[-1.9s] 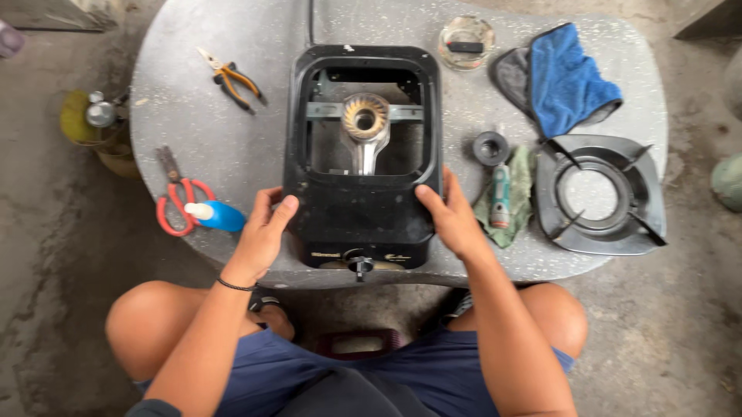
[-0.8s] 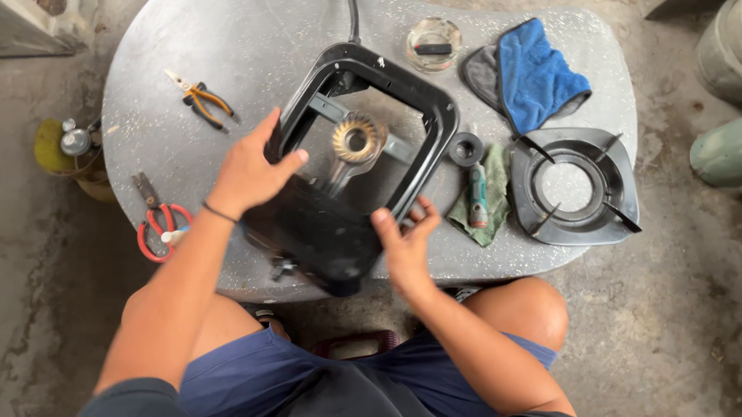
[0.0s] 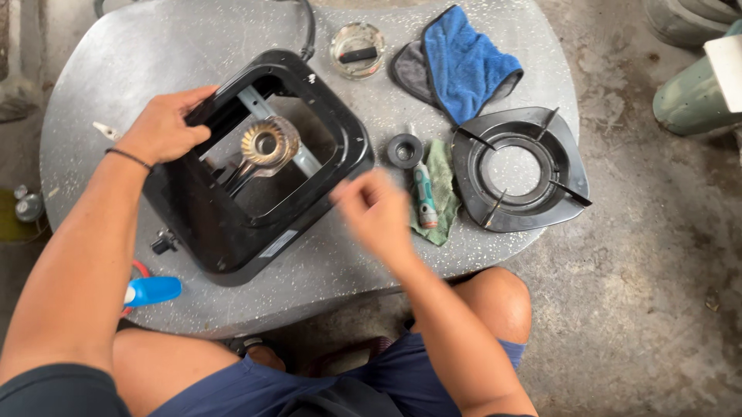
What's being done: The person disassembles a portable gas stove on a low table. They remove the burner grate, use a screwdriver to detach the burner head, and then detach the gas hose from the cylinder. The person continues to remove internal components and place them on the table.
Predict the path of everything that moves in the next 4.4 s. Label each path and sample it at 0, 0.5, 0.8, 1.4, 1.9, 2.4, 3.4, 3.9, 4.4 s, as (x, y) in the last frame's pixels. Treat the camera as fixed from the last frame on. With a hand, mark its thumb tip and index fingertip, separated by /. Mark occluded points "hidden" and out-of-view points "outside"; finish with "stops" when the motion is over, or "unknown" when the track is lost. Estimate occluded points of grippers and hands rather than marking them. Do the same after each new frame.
black portable gas stove: (255, 166) (256, 176) (255, 174) (238, 183) (211, 182) (224, 174) (293, 245) (287, 247) (285, 250)
small blue spray bottle: (152, 291) (152, 291) (152, 291) (152, 291) (152, 291) (152, 291) (95, 210) (114, 192) (114, 192)
left hand: (205, 132)/(217, 89) (211, 138)/(231, 99) (213, 135)/(232, 93) (186, 293)/(92, 288) (200, 301)/(83, 304) (184, 307)/(60, 340) (123, 207)/(82, 191) (145, 183)/(65, 171) (217, 280)/(156, 251)
right hand: (339, 188)/(348, 194) (330, 168)/(364, 145) (330, 172)/(365, 152) (325, 189)/(327, 150) (295, 198)/(293, 152) (257, 77)/(271, 60) (349, 197)/(376, 169) (348, 204)/(380, 175) (361, 55)/(369, 72)

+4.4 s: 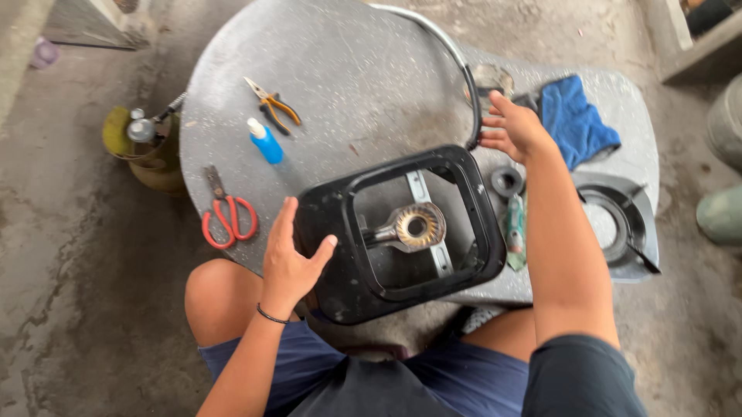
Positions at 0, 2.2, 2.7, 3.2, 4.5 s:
black portable gas stove: (397, 233) (443, 120) (443, 120) (372, 154) (669, 153)
left hand: (330, 240)/(290, 199) (466, 225)/(418, 197) (422, 238)/(393, 191) (334, 252)/(347, 205) (624, 204)/(558, 86)

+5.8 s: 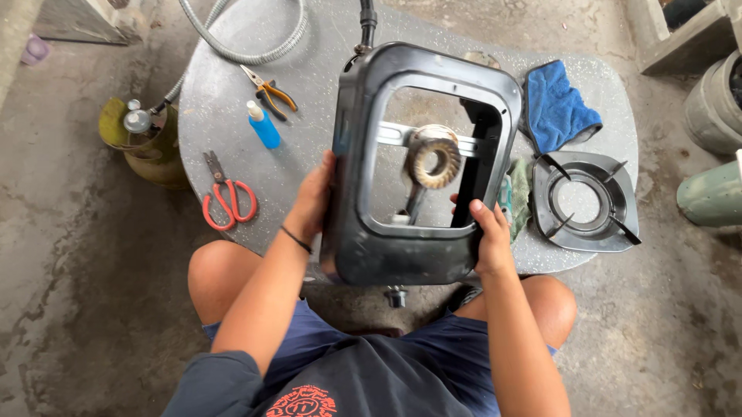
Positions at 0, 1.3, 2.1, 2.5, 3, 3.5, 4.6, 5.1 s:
black portable gas stove: (420, 168) (387, 199) (381, 197) (373, 173) (375, 185) (373, 175) (368, 156) (368, 156)
left hand: (326, 151)/(358, 160) (352, 202)/(329, 168) (328, 277)/(324, 270) (287, 217)/(262, 201) (282, 152)/(279, 138) (283, 146)/(280, 137) (394, 175)/(389, 130) (394, 173)/(390, 128)
right hand: (476, 204)/(466, 195) (431, 207)/(434, 203) (435, 134)/(439, 116) (453, 151)/(473, 129) (443, 221)/(481, 218) (441, 200)/(477, 192) (421, 162)/(420, 154) (418, 164)/(414, 157)

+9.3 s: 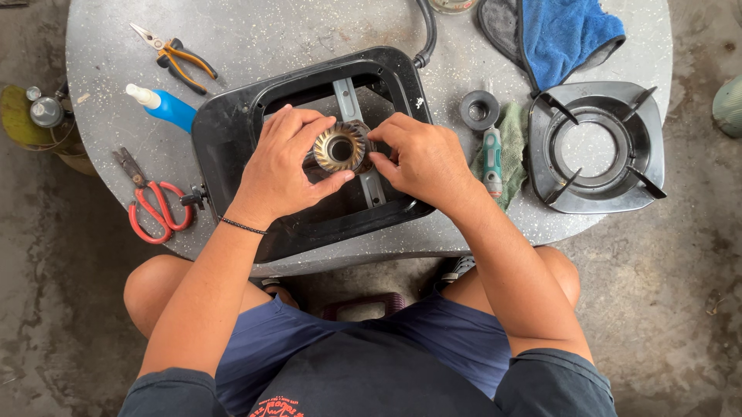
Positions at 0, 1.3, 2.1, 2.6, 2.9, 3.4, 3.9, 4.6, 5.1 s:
right hand: (372, 158)/(374, 140) (384, 168)/(371, 155) (383, 166)/(371, 154) (383, 167)/(372, 158) (386, 166)/(372, 160) (378, 164)/(387, 161) (383, 165)/(390, 163) (380, 166)/(391, 165) (374, 152)/(367, 133)

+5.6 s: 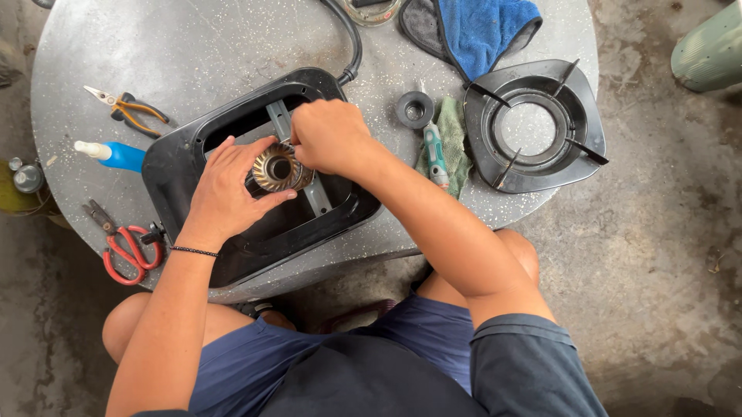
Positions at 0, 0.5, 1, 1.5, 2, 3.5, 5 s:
left hand: (293, 194)/(273, 140) (296, 196)/(274, 139) (295, 196)/(272, 140) (294, 197)/(273, 140) (293, 197)/(273, 139) (299, 202)/(297, 193) (265, 175)/(258, 168)
right hand: (305, 149)/(302, 144) (305, 147)/(304, 143) (312, 150)/(307, 144) (311, 151)/(305, 144) (309, 142)/(304, 130) (420, 155)/(451, 86) (404, 147)/(408, 146)

